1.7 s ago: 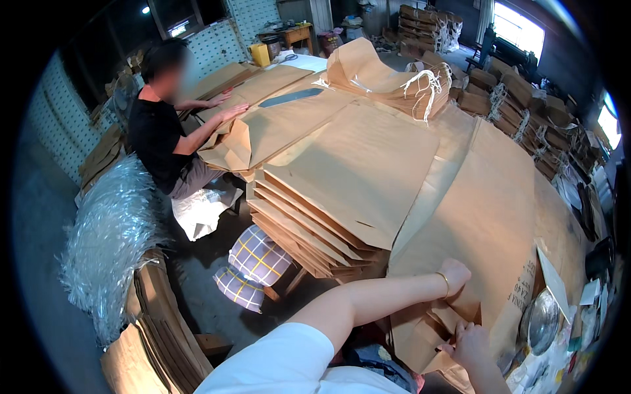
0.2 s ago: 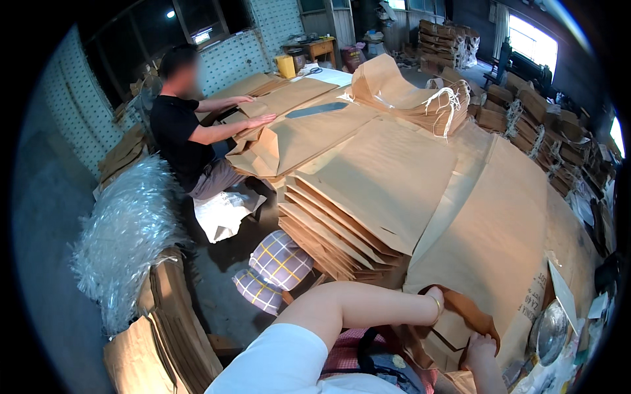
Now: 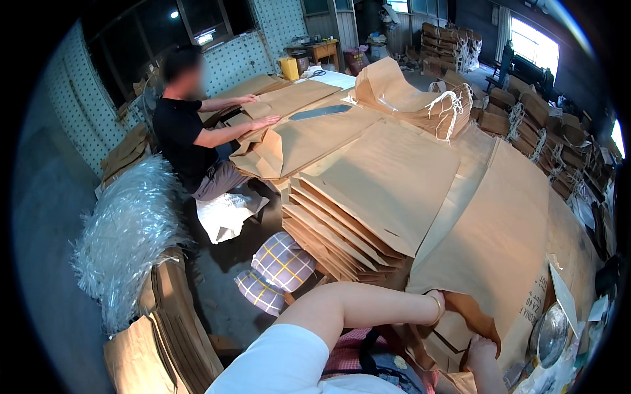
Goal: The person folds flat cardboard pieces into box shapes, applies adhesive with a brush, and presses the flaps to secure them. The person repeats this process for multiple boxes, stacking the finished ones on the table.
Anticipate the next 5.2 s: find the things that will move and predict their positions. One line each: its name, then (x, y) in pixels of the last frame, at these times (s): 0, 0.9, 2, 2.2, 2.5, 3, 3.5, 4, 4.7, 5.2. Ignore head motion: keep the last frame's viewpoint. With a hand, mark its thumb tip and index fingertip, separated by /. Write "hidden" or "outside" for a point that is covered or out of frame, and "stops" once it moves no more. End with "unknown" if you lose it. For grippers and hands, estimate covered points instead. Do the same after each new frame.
brown kraft paper bag: (488, 244) (483, 244) (480, 243) (486, 244) (475, 254) (476, 273) (484, 268) (486, 262) (492, 268) (474, 275)
wooden-handled glue brush: (527, 371) (527, 371) (527, 371) (527, 371) (527, 371) (527, 371) (527, 371) (561, 353) (553, 354) (469, 305)
left hand: (484, 348)/(482, 347) (487, 349)/(483, 343) (443, 335)/(453, 322) (420, 321)/(430, 307) (425, 313)/(426, 307) (419, 309)/(433, 298) (424, 319)/(434, 300) (403, 321)/(422, 304) (409, 329)/(446, 286) (425, 330)/(456, 280)
right hand: (466, 367)/(478, 343) (466, 366)/(475, 345) (460, 363)/(472, 340) (465, 366)/(480, 352) (468, 356)/(479, 333) (460, 366)/(462, 358) (501, 354)/(507, 345) (556, 354)/(559, 349) (559, 354)/(556, 351) (463, 298)/(460, 300)

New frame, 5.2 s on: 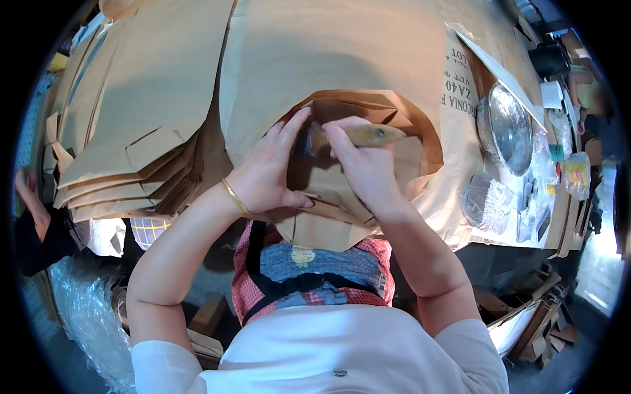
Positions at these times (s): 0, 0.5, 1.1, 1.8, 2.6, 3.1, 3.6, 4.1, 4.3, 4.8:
brown kraft paper bag: (333, 84) (338, 94) (340, 94) (342, 79) (352, 84) (341, 81) (347, 88) (342, 93) (338, 89) (343, 98)
wooden-handled glue brush: (350, 136) (425, 179) (370, 171) (344, 174) (402, 129) (392, 129) (381, 219) (361, 262) (336, 232) (347, 265)
left hand: (307, 201)/(305, 108) (309, 200)/(308, 122) (293, 194)/(289, 167) (307, 144)/(298, 138) (355, 192)/(365, 177) (306, 186)/(302, 146) (313, 172)/(316, 130) (311, 166)/(313, 125) (302, 144)/(316, 125) (311, 144)/(319, 128)
right hand: (332, 131)/(328, 136) (416, 169)/(416, 172) (369, 177)/(362, 161) (334, 167)/(335, 166) (424, 134)/(409, 119) (418, 135)/(399, 123) (396, 217)/(387, 202) (355, 270)/(353, 259) (332, 235)/(325, 220) (349, 276)/(344, 266)

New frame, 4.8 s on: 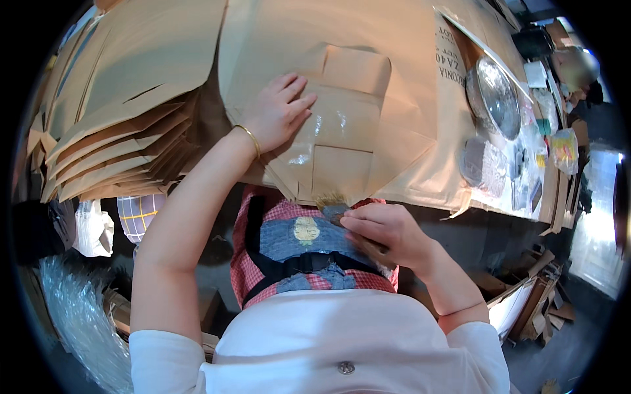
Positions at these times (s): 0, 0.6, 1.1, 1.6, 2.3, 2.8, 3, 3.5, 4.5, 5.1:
brown kraft paper bag: (335, 64) (341, 54) (336, 50) (336, 32) (336, 43) (341, 53) (343, 56) (342, 58) (339, 51) (348, 47)
wooden-handled glue brush: (353, 227) (437, 145) (407, 63) (345, 37) (501, 158) stops
left hand: (304, 110)/(313, 94) (296, 115)/(306, 97) (299, 117)/(300, 96) (303, 116)/(297, 100) (283, 101)/(287, 78) (268, 116)/(279, 98) (277, 148)/(300, 125) (273, 168)/(278, 155) (307, 150)/(307, 101) (336, 157)/(344, 120)
right hand: (356, 238)/(350, 225) (422, 147)/(422, 138) (394, 61)/(394, 62) (331, 38)/(347, 50) (446, 163)/(445, 143) (404, 144)/(392, 125) (406, 170)/(381, 140) (387, 180)/(389, 170) (330, 163)/(353, 113) (421, 146)/(444, 123)

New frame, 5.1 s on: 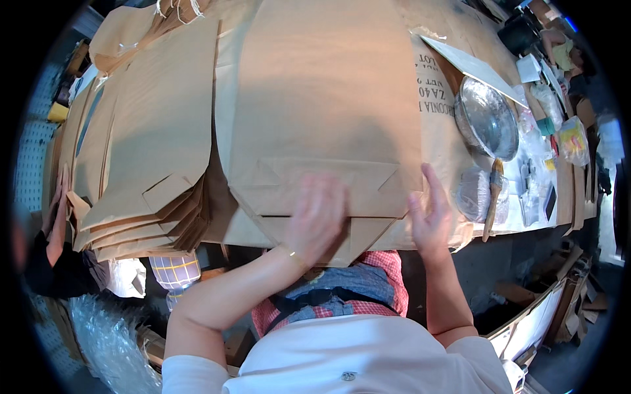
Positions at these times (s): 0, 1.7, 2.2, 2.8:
brown kraft paper bag: (327, 108) (158, 123) stops
brown kraft paper bag: (355, 239) (323, 122) (320, 120) (327, 119)
left hand: (333, 214)/(334, 181) (260, 174)/(260, 173) (287, 212)/(270, 164) (297, 166)/(288, 149)
right hand: (408, 194)/(428, 166) (390, 178)/(388, 166) (361, 210)/(377, 169) (376, 175)/(375, 164)

